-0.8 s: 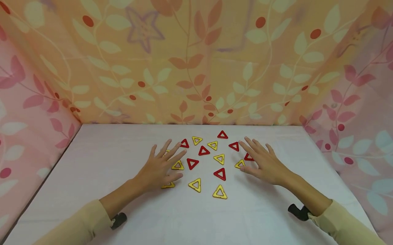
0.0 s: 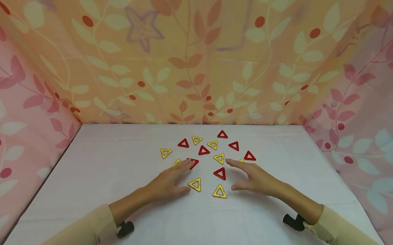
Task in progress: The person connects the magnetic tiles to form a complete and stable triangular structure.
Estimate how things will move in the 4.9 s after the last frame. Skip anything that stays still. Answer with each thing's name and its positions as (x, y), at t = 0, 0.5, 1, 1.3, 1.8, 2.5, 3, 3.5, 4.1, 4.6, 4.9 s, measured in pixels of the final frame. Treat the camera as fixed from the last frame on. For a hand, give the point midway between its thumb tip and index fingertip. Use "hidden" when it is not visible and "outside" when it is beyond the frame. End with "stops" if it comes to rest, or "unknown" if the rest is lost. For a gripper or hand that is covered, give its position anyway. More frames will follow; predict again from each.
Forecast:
yellow triangular magnetic tile with red back: (195, 184) (195, 184) (195, 184) (196, 185) (198, 187) (202, 188) (204, 190) stops
yellow triangular magnetic tile with red back: (220, 193) (220, 193) (220, 193) (219, 193) (216, 191) (213, 190) stops
left hand: (192, 176) (193, 183) (196, 184) (196, 184) (199, 184) (203, 185) (205, 185) (205, 185) (206, 183) stops
right hand: (228, 175) (224, 185) (220, 192) (218, 194) (215, 193) (213, 190) stops

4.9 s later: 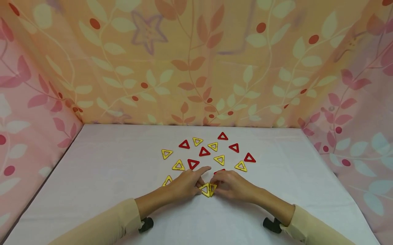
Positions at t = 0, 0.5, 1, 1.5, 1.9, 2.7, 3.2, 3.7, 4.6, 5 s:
yellow triangular magnetic tile with red back: (168, 182) (168, 182) (168, 182) (168, 182) (168, 182) (171, 184) (177, 190) (184, 194) (191, 196) (194, 198)
left hand: (206, 182) (206, 182) (206, 182) (196, 176) (176, 175) (172, 182) (178, 188) (186, 193) (191, 196) (194, 198)

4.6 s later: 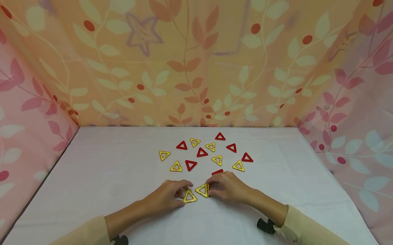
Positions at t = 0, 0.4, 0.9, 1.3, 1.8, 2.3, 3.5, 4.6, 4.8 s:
yellow triangular magnetic tile with red back: (189, 197) (192, 199) (195, 199) (196, 199) (198, 199) (199, 198) (202, 194) stops
left hand: (189, 197) (192, 199) (195, 198) (195, 200) (197, 199) (199, 199) (200, 196) (203, 192) (203, 192)

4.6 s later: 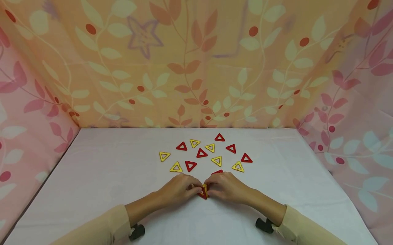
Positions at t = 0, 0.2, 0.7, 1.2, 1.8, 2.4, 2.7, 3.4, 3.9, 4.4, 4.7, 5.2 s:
yellow triangular magnetic tile with red back: (176, 168) (176, 168) (176, 168) (176, 168) (176, 168) (176, 168) (176, 168) (179, 173) (182, 180) (186, 182) (188, 183) (191, 184)
left hand: (203, 192) (203, 192) (202, 192) (202, 192) (199, 189) (182, 167) (174, 161) (177, 169) (183, 178) (186, 181) (188, 182) (190, 182)

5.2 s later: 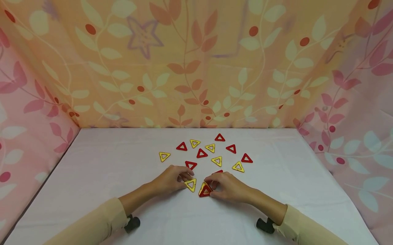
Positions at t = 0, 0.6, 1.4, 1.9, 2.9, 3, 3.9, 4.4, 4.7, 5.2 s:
yellow triangular magnetic tile with red back: (191, 184) (197, 187) (197, 187) (199, 187) (202, 188) stops
left hand: (191, 183) (195, 184) (197, 183) (199, 183) (204, 184) (204, 184) (202, 187) (202, 190) stops

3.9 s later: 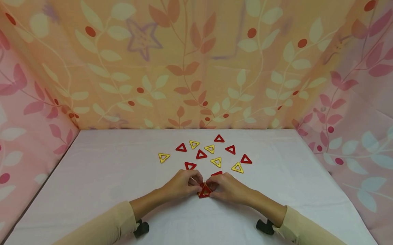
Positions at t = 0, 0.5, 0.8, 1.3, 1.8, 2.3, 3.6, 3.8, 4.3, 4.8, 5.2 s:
yellow triangular magnetic tile with red back: (204, 193) (205, 193) (205, 194) (206, 194) (205, 198) stops
yellow triangular magnetic tile with red back: (208, 188) (208, 189) (208, 189) (208, 190) (207, 193) stops
red triangular magnetic tile: (190, 166) (190, 166) (190, 166) (190, 166) (190, 166) (190, 166) (190, 166) (190, 168) (193, 171) (194, 172) (196, 173)
red triangular magnetic tile: (217, 174) (217, 174) (217, 174) (217, 174) (217, 174) (217, 174) (217, 174) (217, 177) (213, 175) (208, 175) (205, 174)
left hand: (202, 188) (202, 191) (202, 192) (202, 192) (202, 196) (198, 190) (190, 166) (190, 167) (193, 168) stops
right hand: (206, 193) (206, 193) (206, 193) (207, 193) (207, 196) (213, 188) (216, 177) (214, 176) (210, 175) (205, 175) (203, 174)

